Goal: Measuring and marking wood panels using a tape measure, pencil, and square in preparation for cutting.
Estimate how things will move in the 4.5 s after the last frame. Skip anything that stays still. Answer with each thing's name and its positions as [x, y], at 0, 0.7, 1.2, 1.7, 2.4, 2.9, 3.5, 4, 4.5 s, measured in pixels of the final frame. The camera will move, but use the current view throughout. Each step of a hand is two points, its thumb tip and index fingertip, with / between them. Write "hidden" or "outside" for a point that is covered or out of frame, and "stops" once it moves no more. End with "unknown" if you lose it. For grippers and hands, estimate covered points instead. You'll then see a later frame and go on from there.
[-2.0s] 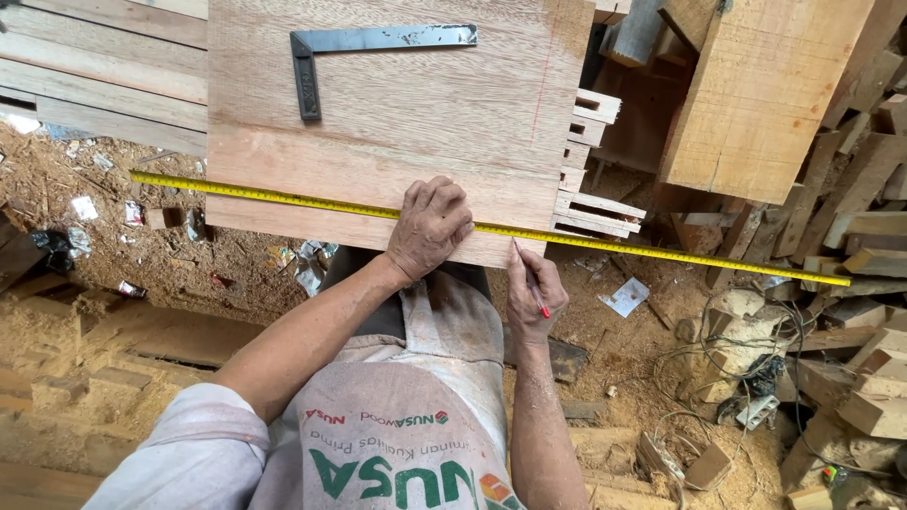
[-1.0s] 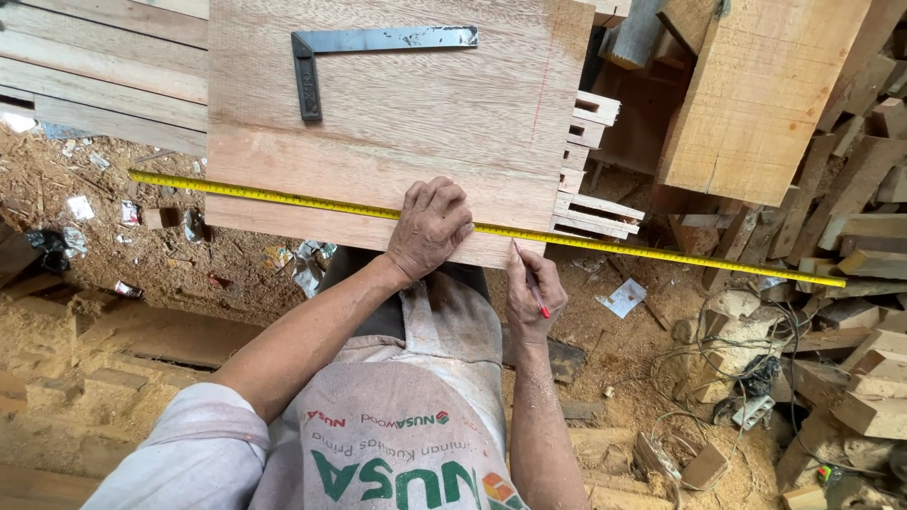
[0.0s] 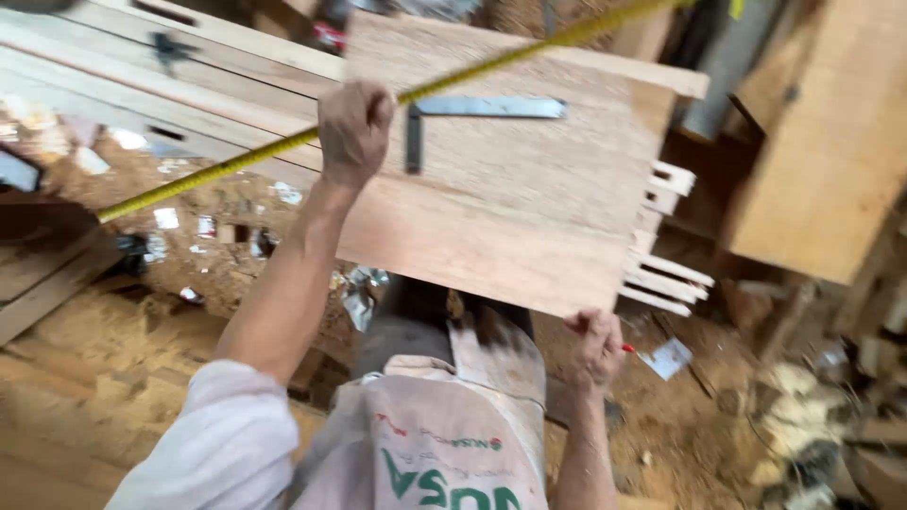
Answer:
yellow measuring tape: [418, 93] [250, 50] stops
red pencil: [618, 344] [522, 313] [577, 343] [587, 330] [588, 318] [586, 316] [588, 314] [603, 323] [626, 306]
metal try square: [468, 106] [472, 112] [566, 282] [575, 281] [581, 265] [583, 261] stops
left hand: [381, 98]/[383, 106] [427, 155]/[406, 122] [525, 339]/[537, 331] [525, 359]/[566, 302] [529, 325]/[579, 278] [529, 321]/[582, 277] stops
right hand: [602, 313]/[578, 312] [511, 306]/[502, 317] [552, 328]/[540, 318] [553, 321]/[557, 322] [561, 318]/[563, 317] [562, 318]/[563, 316] [562, 318]/[562, 316] [576, 318]/[576, 320] [626, 290]/[614, 291]

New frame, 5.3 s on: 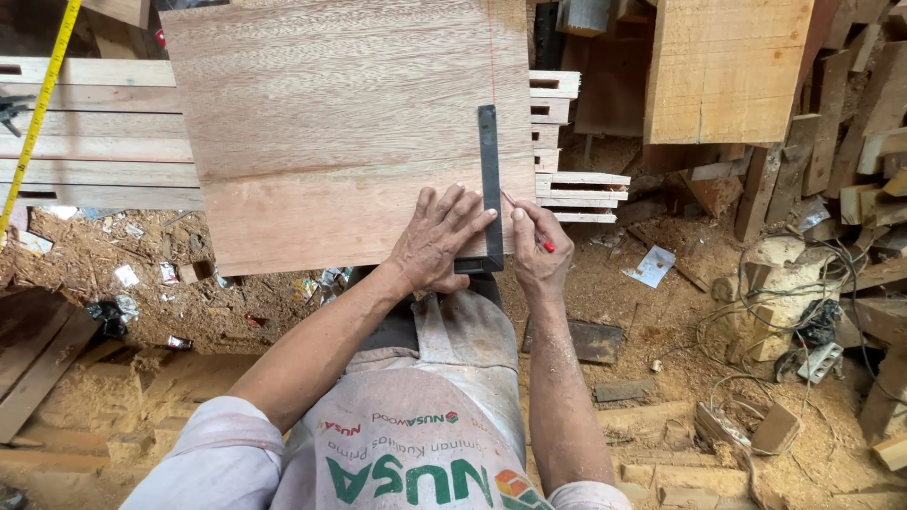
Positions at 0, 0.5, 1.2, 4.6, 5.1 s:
red pencil: [529, 222] [532, 251] [538, 292] hidden hidden
plywood panel: [359, 130] [359, 130] [359, 130] [809, 398] [882, 331]
left hand: [458, 278]/[493, 212] [458, 278]/[494, 214] [439, 274]/[443, 259] [776, 303]/[735, 309] [902, 247]/[855, 228]
right hand: [517, 210]/[515, 202] [518, 245]/[515, 243] [531, 301]/[533, 309] unknown

